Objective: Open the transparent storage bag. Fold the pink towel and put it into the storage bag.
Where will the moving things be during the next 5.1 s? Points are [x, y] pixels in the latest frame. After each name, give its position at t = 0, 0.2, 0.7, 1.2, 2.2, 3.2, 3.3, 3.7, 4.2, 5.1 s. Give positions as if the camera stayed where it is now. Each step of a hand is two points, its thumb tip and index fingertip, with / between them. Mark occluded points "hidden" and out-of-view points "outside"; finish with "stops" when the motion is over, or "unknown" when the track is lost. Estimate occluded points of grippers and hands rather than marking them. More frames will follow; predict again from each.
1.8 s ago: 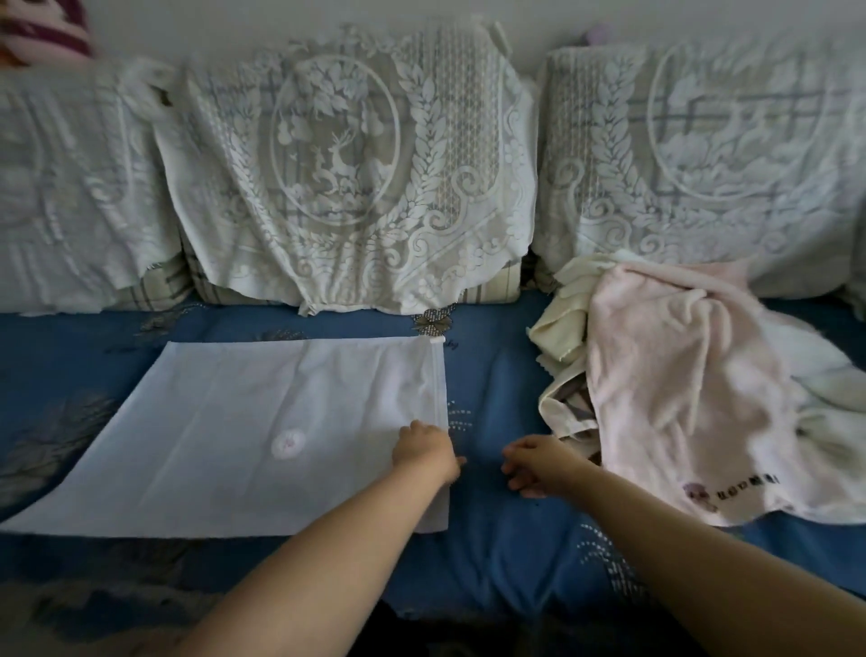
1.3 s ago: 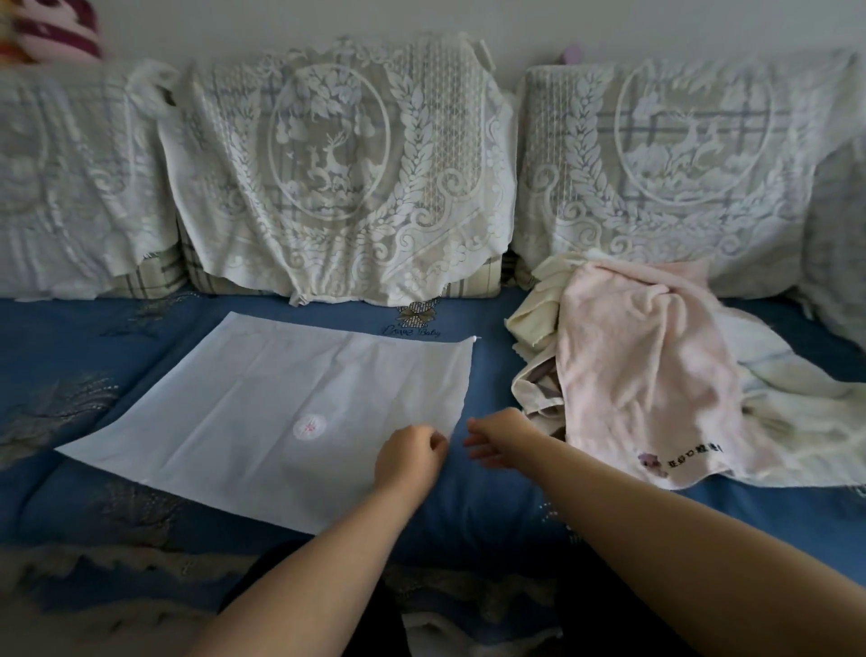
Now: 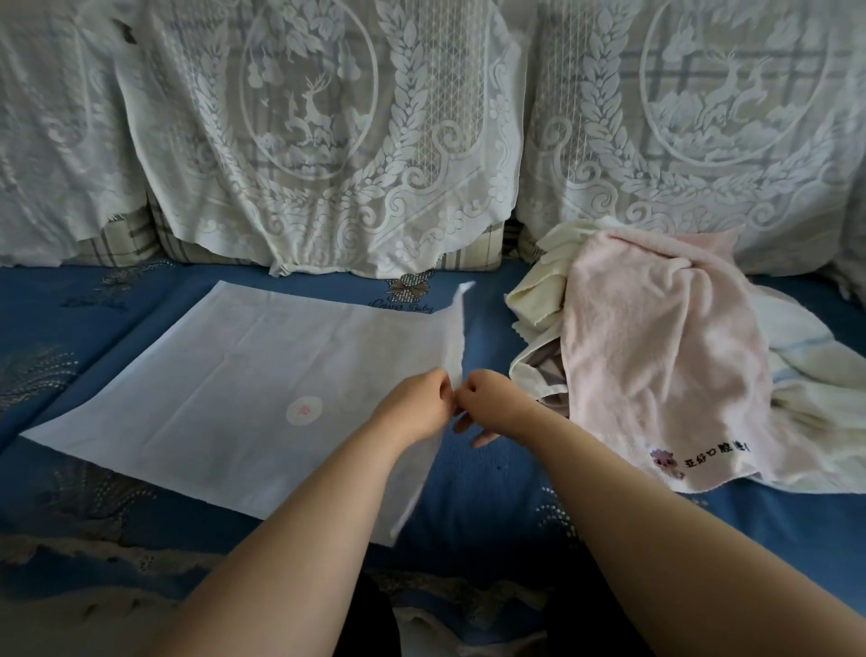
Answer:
translucent plastic storage bag: [277, 400] [285, 380] [304, 377] [295, 383] [240, 358] [271, 353] stops
pink towel: [666, 352] [666, 352] [666, 352] [666, 352] [666, 352] [643, 386] [628, 410] [621, 431] [610, 436] [593, 432]
left hand: [444, 387]/[443, 398] [379, 349]/[378, 360] [409, 313]/[419, 326] [396, 313]/[403, 333] [341, 253]/[326, 250] [562, 348]/[574, 381] [587, 373]/[589, 399] [611, 361]/[588, 360] [552, 344]/[573, 333] [510, 482]/[517, 434]
right hand: [457, 395]/[455, 408] [495, 400]/[497, 417] [486, 359]/[473, 359] [487, 372]/[457, 347] [432, 410]/[426, 381] [618, 470]/[610, 477] [599, 522]/[607, 525] [720, 352]/[736, 337] [597, 342]/[607, 326] [624, 573]/[616, 479]

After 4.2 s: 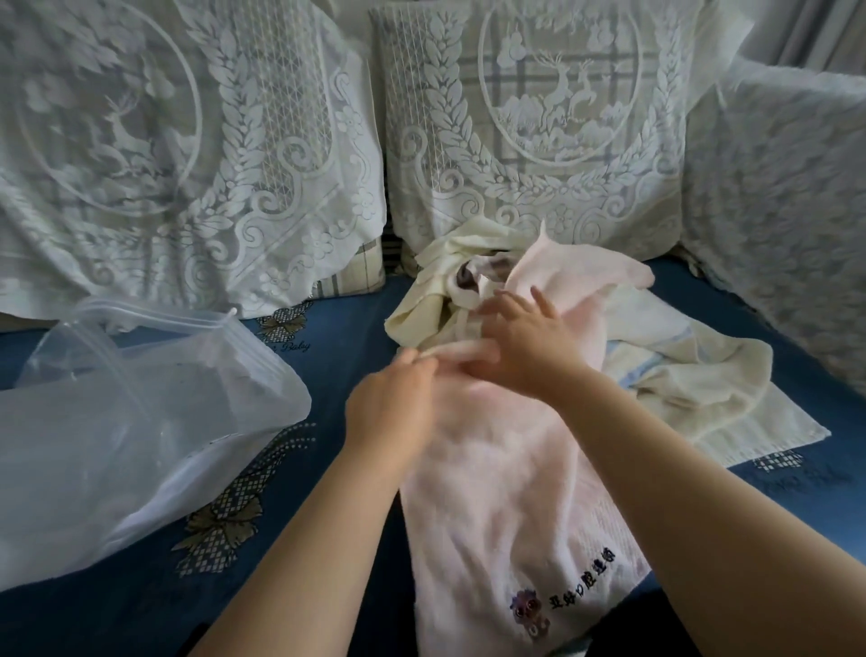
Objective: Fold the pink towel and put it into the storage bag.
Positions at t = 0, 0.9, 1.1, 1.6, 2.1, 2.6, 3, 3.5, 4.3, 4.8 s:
pink towel: [514, 447] [493, 482] [498, 491] [506, 507] [507, 546] [513, 529] [651, 515] [456, 560] [533, 599] [519, 505]
left hand: [413, 378]/[438, 360] [387, 547]/[396, 484] [368, 583]/[419, 550] [476, 602]/[482, 592] [526, 627]/[509, 597] [512, 547]/[502, 517] [318, 379]/[282, 393] [222, 249]/[147, 238] [394, 564]/[301, 582] [399, 501]/[350, 441]
right hand: [464, 365]/[476, 343] [520, 622]/[505, 511] [546, 611]/[520, 513] [545, 558]/[567, 576] [552, 610]/[543, 628] [552, 519]/[562, 543] outside outside/[852, 273] [729, 563]/[730, 566] [625, 486]/[681, 466]

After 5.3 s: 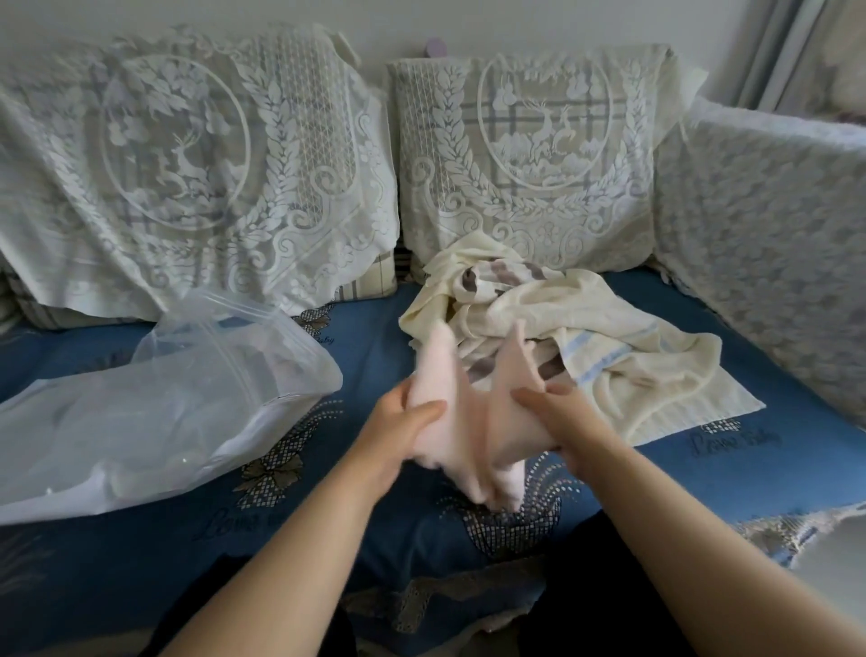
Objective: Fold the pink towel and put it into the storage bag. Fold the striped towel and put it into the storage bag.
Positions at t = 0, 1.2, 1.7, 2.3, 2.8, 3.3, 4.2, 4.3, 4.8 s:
translucent plastic storage bag: [162, 413] [91, 458] [98, 462] [126, 428] [132, 392] [144, 398] [232, 415] stops
pink towel: [474, 423] [358, 370] [338, 451] [329, 459] [287, 400] [214, 418] stops
cream towel with thin blue stripes: [622, 350] [622, 350] [622, 350] [622, 350] [622, 350] [622, 350] [622, 350] [622, 350] [584, 352]
white towel with wide brown stripes: [494, 352] [494, 352] [494, 352] [494, 352] [494, 352] [494, 352] [486, 381] [487, 415] [481, 522]
left hand: [447, 401]/[446, 382] [259, 443]/[252, 384] [230, 412]/[222, 351] [264, 399]/[258, 425] [268, 377]/[270, 392] [276, 361]/[281, 368] [420, 359]/[414, 353] [439, 384]/[422, 374] [485, 375]/[467, 382]
right hand: [511, 394]/[511, 398] [357, 371]/[352, 352] [350, 437]/[336, 420] [324, 452]/[324, 451] [288, 427]/[277, 416] [266, 444]/[241, 442] [455, 398]/[454, 411] [450, 459]/[457, 466] [545, 341]/[544, 334]

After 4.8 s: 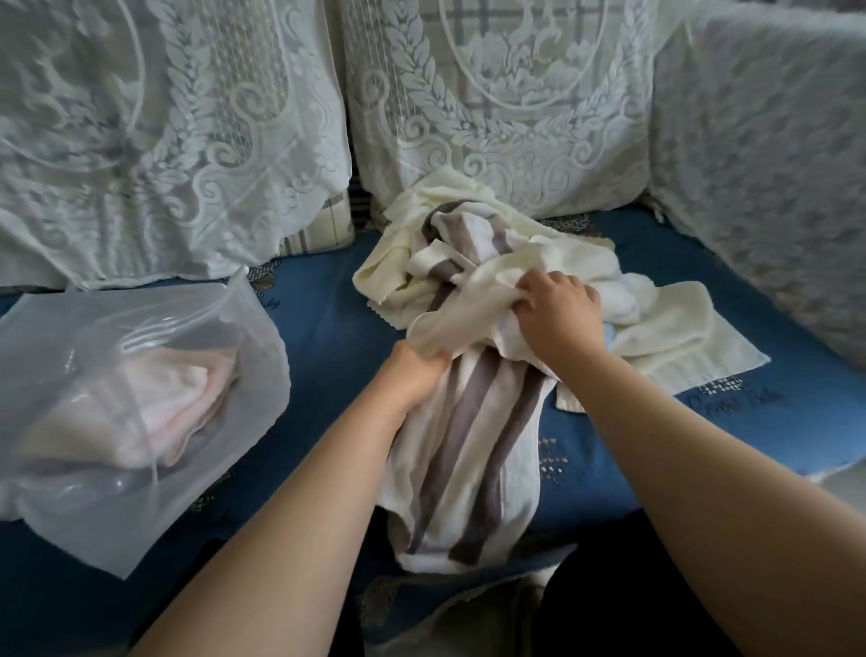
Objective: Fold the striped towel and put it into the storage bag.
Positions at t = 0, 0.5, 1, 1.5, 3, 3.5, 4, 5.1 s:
cream towel with thin blue stripes: [568, 305] [530, 385] [542, 367] [473, 370] [473, 401] [501, 450] [498, 457] [435, 396]
left hand: [450, 341]/[431, 349] [406, 324]/[409, 338] [477, 322]/[459, 298] [373, 257]/[371, 259] [536, 462]/[489, 415] [538, 373]/[561, 392] [542, 365]/[529, 375] unknown
right hand: [522, 297]/[522, 288] [524, 350]/[584, 340] [506, 301]/[503, 311] [496, 428]/[503, 420] [598, 366]/[610, 386] [572, 352]/[567, 361] [559, 359]/[542, 393] outside

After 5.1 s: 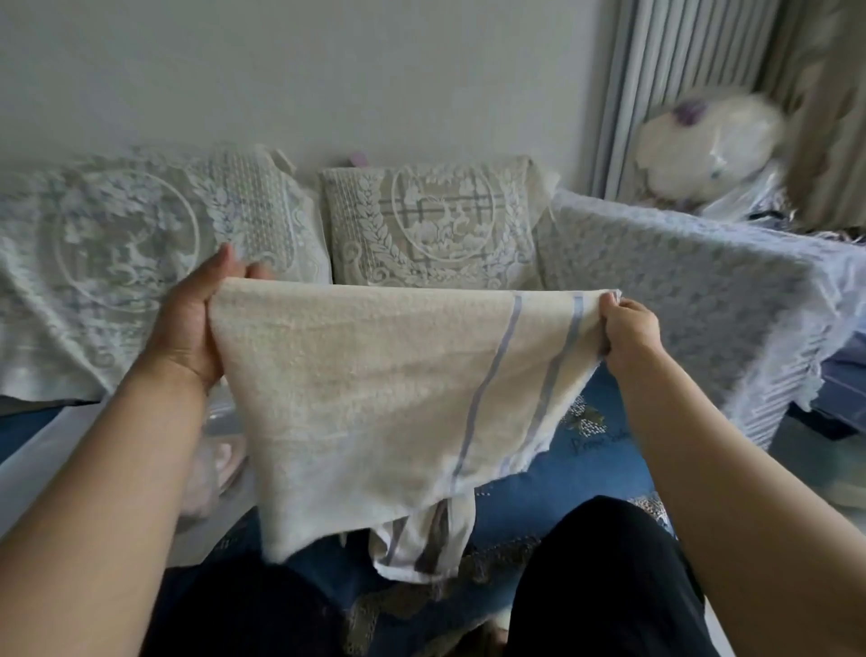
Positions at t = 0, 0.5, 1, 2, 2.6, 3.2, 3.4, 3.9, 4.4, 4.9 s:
translucent plastic storage bag: [200, 494] [200, 494] [200, 494] [200, 494] [200, 494] [200, 494] [200, 494] [110, 476] [113, 471] [101, 475]
cream towel with thin blue stripes: [392, 393] [418, 361] [445, 417] [438, 431] [393, 434] [379, 463] [372, 475] [338, 436] [269, 476] [242, 472]
left hand: [235, 256]/[236, 296] [234, 274]/[232, 282] [297, 467]/[281, 468] [357, 447]/[346, 463] [327, 422]/[356, 444] [338, 454]/[328, 440] [330, 472]/[335, 468] [215, 442]/[220, 425] [180, 466]/[211, 427] [162, 437]/[184, 410]
right hand: [606, 292]/[595, 312] [595, 242]/[587, 267] [583, 406]/[589, 429] [514, 415]/[518, 430] [397, 427]/[396, 407] [390, 468]/[393, 465] [374, 491]/[378, 479] [342, 436]/[345, 426] [266, 472]/[270, 466] [197, 489]/[211, 443]

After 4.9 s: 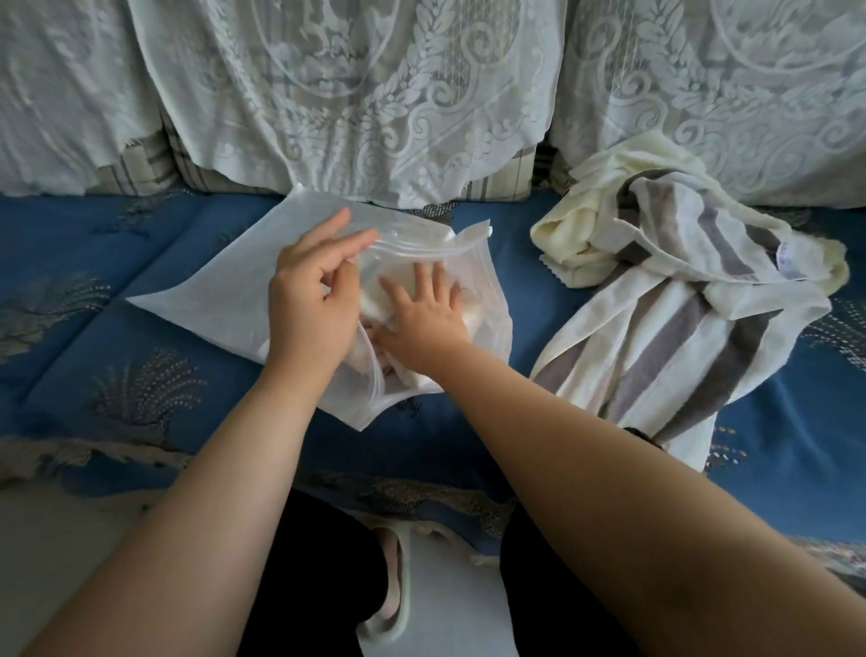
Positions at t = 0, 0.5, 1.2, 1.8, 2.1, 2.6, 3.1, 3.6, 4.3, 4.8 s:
translucent plastic storage bag: [277, 284] [296, 289] [311, 284] [340, 295] stops
cream towel with thin blue stripes: [413, 318] [409, 302] [356, 271] stops
white towel with wide brown stripes: [683, 325] [683, 325] [683, 325] [661, 346] [643, 349] [630, 349] [650, 359] [654, 363] [688, 361] [684, 393]
left hand: [341, 258]/[369, 228] [402, 276]/[415, 260] [399, 254]/[399, 230] [580, 351]/[546, 298] [553, 375]/[520, 355] [565, 302]/[556, 306] [583, 345]/[588, 333] [584, 346]/[585, 342] [698, 373]/[653, 364] [752, 356]/[613, 350]
right hand: [369, 326]/[387, 277] [391, 342]/[412, 318] [437, 304]/[434, 318] [570, 312]/[560, 314] [625, 291]/[625, 284] [737, 255]/[750, 273] outside/[860, 307] [795, 325]/[781, 334] [683, 357]/[662, 356] outside/[854, 316]

